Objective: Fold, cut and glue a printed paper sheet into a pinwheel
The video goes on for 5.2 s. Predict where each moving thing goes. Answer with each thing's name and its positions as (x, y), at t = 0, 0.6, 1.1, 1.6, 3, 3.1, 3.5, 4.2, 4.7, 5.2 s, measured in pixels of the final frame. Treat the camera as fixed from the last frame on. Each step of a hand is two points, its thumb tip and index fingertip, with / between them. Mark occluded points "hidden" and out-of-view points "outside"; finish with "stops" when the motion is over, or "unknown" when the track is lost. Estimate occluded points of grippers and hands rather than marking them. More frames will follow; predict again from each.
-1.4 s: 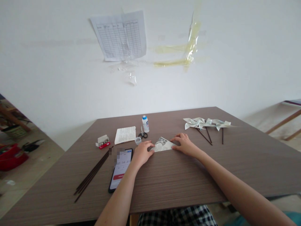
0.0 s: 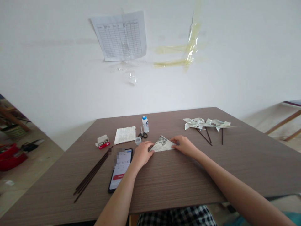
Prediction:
square printed paper sheet: (163, 145) (163, 146) (164, 153) (165, 152) stops
left hand: (152, 151)/(156, 146) (151, 142)/(155, 149) (153, 153)/(156, 149) (153, 151)/(157, 147) (155, 152)/(156, 144) (154, 152)/(156, 144) (153, 152)/(160, 148) (162, 162)/(161, 149) (163, 165)/(161, 149) (163, 160)/(161, 149)
right hand: (173, 146)/(168, 144) (169, 139)/(174, 150) (171, 151)/(169, 149) (171, 151)/(168, 149) (173, 148)/(168, 148) (173, 149)/(169, 149) (171, 150)/(166, 149) (170, 154)/(166, 151) (171, 158)/(168, 155) (172, 162)/(169, 157)

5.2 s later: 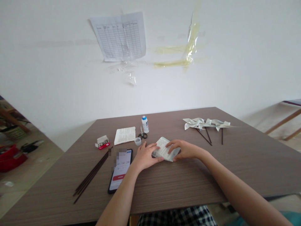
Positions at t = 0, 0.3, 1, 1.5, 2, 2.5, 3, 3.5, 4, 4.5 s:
square printed paper sheet: (165, 150) (165, 149) (164, 146) stops
left hand: (163, 160)/(160, 149) (162, 157)/(160, 149) (159, 153)/(158, 149) (155, 149)/(158, 150) (155, 148)/(158, 143) (155, 149)/(159, 143) (157, 149)/(159, 148) stops
right hand: (172, 162)/(169, 157) (172, 162)/(170, 157) (169, 147)/(167, 149) (171, 148)/(164, 139) (171, 146)/(163, 137) (171, 146)/(163, 135) (169, 147)/(165, 147) stops

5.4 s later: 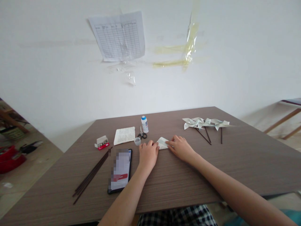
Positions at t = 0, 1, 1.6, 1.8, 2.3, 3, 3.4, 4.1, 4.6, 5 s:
left hand: (157, 147)/(158, 144) (157, 146)/(158, 145) (156, 146)/(158, 144) (157, 146)/(158, 145) (159, 146)/(159, 146) (161, 147)/(158, 146) (157, 148)/(157, 144) (148, 150)/(153, 147) (146, 150)/(154, 147) (157, 148)/(156, 146)

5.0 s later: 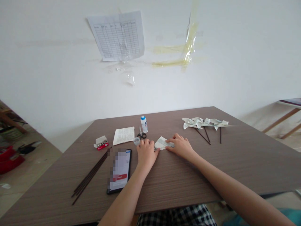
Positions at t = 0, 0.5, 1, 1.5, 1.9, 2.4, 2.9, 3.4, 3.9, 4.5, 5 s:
left hand: (157, 148)/(155, 146) (158, 148)/(157, 143) (157, 148)/(157, 143) (157, 148)/(158, 143) (159, 148)/(160, 145) (162, 149)/(161, 145) (157, 150)/(159, 144) (150, 151)/(155, 146) (146, 151)/(154, 147) (161, 148)/(158, 146) (161, 148)/(158, 145)
right hand: (166, 147)/(165, 142) (169, 146)/(166, 141) (178, 146)/(170, 141) (180, 145)/(171, 142) (167, 148)/(164, 141) (166, 148)/(164, 140) (171, 147)/(166, 140) (177, 147)/(169, 140) (179, 145)/(170, 141) (164, 148)/(168, 142) (165, 148)/(168, 141)

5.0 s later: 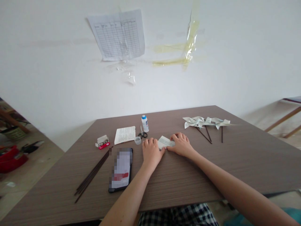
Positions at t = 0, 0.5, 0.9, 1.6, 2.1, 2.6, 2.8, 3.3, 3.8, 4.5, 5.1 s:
square printed paper sheet: (164, 143) (164, 143) (164, 144) (164, 143) (163, 143) (164, 143) (164, 143) (164, 145) (165, 146) (166, 150) (165, 150)
left hand: (162, 147)/(159, 145) (162, 148)/(159, 145) (155, 149)/(157, 148) (147, 151)/(155, 146) (152, 150)/(156, 147) (152, 150)/(156, 147) (153, 150)/(156, 147) (152, 150)/(156, 144) (151, 151)/(157, 145) (151, 142)/(156, 138) (152, 153)/(155, 147)
right hand: (166, 147)/(170, 141) (170, 147)/(170, 140) (176, 145)/(171, 140) (182, 146)/(173, 142) (175, 141)/(171, 140) (174, 145)/(169, 140) (175, 144)/(170, 141) (175, 145)/(174, 144) (173, 142)/(179, 148) (173, 155)/(167, 146) (169, 155)/(164, 143)

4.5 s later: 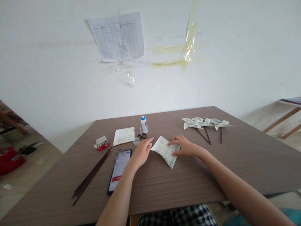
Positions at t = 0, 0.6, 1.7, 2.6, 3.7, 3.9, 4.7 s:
square printed paper sheet: (166, 151) (164, 151) (154, 155) (155, 154) (163, 145) (161, 145) (156, 135)
small black-handled scissors: (142, 134) (142, 134) (142, 134) (154, 138) (174, 137) (174, 137) (180, 139)
left hand: (150, 143)/(155, 139) (151, 154)/(154, 148) (141, 159)/(145, 152) (142, 159)/(145, 153) (156, 151)/(153, 147) (151, 149)/(152, 149) (143, 139)/(146, 141)
right hand: (172, 156)/(166, 147) (168, 156)/(163, 144) (147, 139)/(144, 137) (163, 137)/(159, 140) (178, 140)/(176, 139) (178, 140)/(176, 138) (182, 143)/(180, 140)

